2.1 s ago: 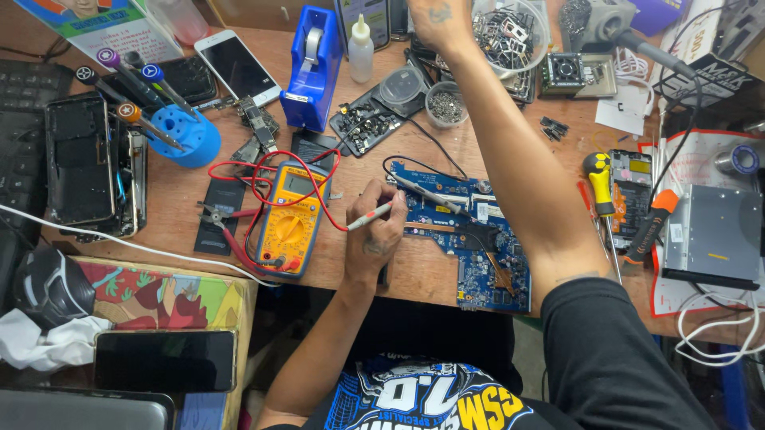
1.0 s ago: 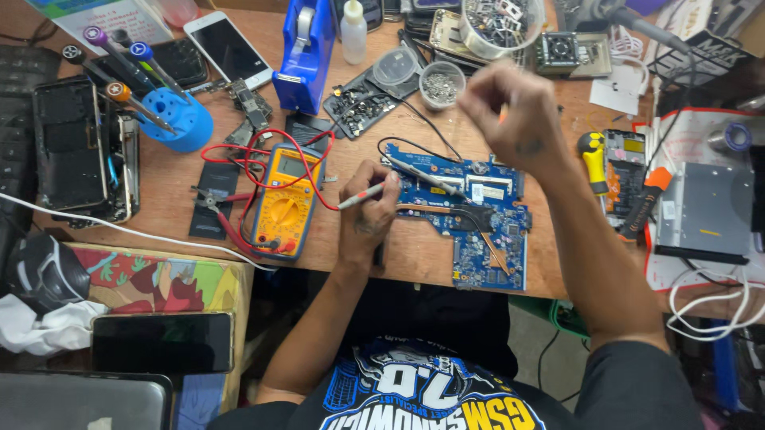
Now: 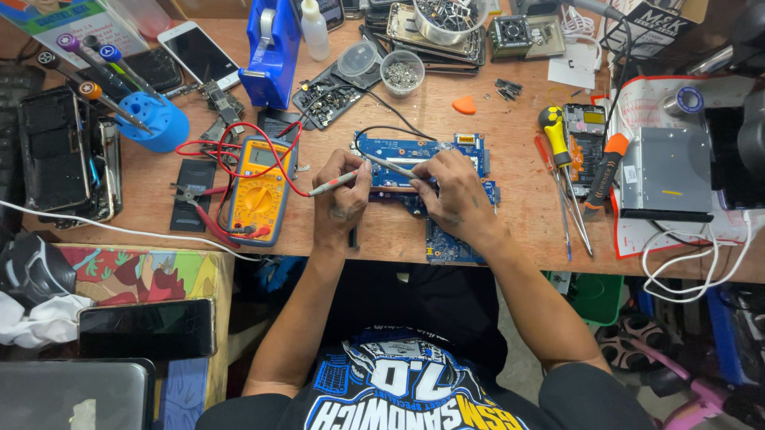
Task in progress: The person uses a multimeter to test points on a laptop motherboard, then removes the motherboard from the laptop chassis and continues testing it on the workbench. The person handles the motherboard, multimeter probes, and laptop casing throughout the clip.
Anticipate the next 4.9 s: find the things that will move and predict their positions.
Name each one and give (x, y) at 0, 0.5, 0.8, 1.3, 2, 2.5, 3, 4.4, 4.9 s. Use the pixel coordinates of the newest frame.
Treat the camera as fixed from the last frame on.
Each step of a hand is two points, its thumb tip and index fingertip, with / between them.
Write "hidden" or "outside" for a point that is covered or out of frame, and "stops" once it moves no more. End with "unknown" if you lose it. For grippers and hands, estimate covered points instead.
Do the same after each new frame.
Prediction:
grey multimeter probe with red lead: (335, 182) (340, 177) (333, 182) (383, 192) (398, 214) (397, 217) stops
grey multimeter probe with black lead: (393, 167) (397, 167) (430, 159) (519, 178) (524, 224) (512, 229) (510, 229) (506, 235) (504, 236)
left hand: (367, 162)/(363, 169) (378, 164)/(373, 166) (378, 160)/(370, 159) (421, 179)/(414, 174) (434, 209)/(428, 208) (434, 212)/(431, 204) stops
right hand: (415, 183)/(418, 174) (416, 185)/(417, 173) (444, 177)/(447, 170) (474, 170)/(481, 162) (468, 213)/(474, 208) (460, 214)/(466, 208) stops

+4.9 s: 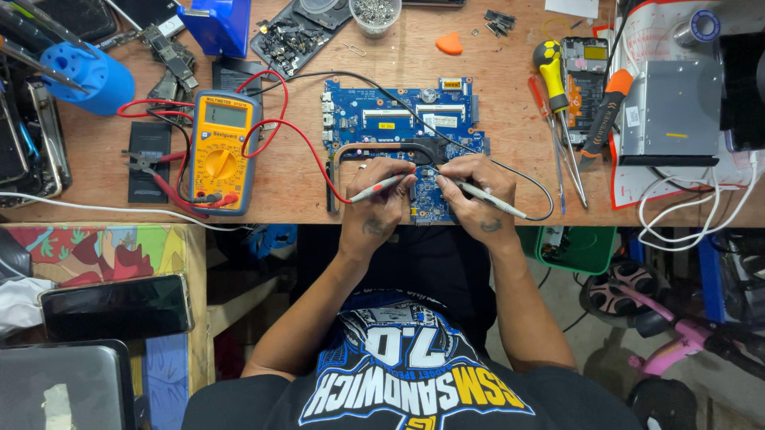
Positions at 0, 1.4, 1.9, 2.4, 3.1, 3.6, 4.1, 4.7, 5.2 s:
grey multimeter probe with red lead: (378, 188) (377, 172) (378, 151) (380, 153) (377, 153) (341, 170) (358, 158) stops
grey multimeter probe with black lead: (491, 198) (493, 196) (495, 195) (493, 193) (491, 193) (493, 196) (493, 197) (491, 199) (500, 167)
left hand: (413, 178)/(413, 168) (416, 167)/(413, 161) (417, 153)/(411, 159) (414, 152)/(410, 159) (414, 153)/(410, 161) (383, 149)/(383, 149) (387, 144)/(386, 146) stops
right hand: (440, 177)/(444, 170) (440, 179)/(447, 176) (440, 178)/(447, 175) (439, 177)/(445, 174) (439, 176)/(443, 175) (440, 176)/(444, 177) (439, 178)/(443, 177) (438, 178)/(443, 179) (447, 162)/(458, 156)

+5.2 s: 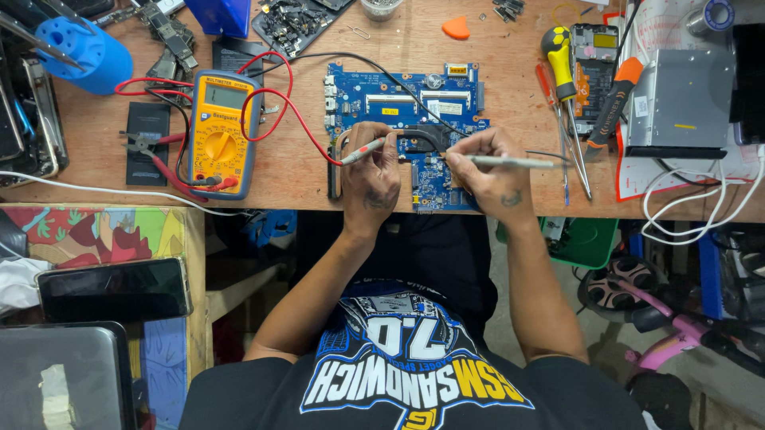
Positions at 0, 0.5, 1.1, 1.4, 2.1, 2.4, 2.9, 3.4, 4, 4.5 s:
grey multimeter probe with black lead: (507, 161) (499, 121) (492, 108) (494, 111) (493, 113) (493, 113) (513, 155) (487, 206) stops
right hand: (453, 155)/(464, 149) (444, 135)/(461, 132) (441, 129)/(457, 129) (441, 130)/(457, 130) (439, 133)/(455, 132) (438, 134)/(455, 133) (452, 152)/(465, 148) (441, 180)/(453, 179) stops

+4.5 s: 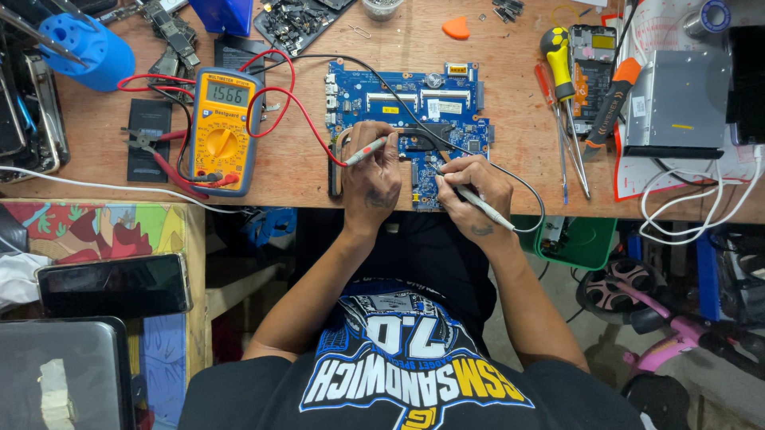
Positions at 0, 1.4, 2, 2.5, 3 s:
grey multimeter probe with black lead: (484, 207) (485, 198) (505, 202) (498, 204) (503, 194)
right hand: (438, 177)/(451, 180) (437, 181)/(449, 172) (456, 177)/(465, 178) (450, 180)/(460, 182) (448, 180)/(459, 180)

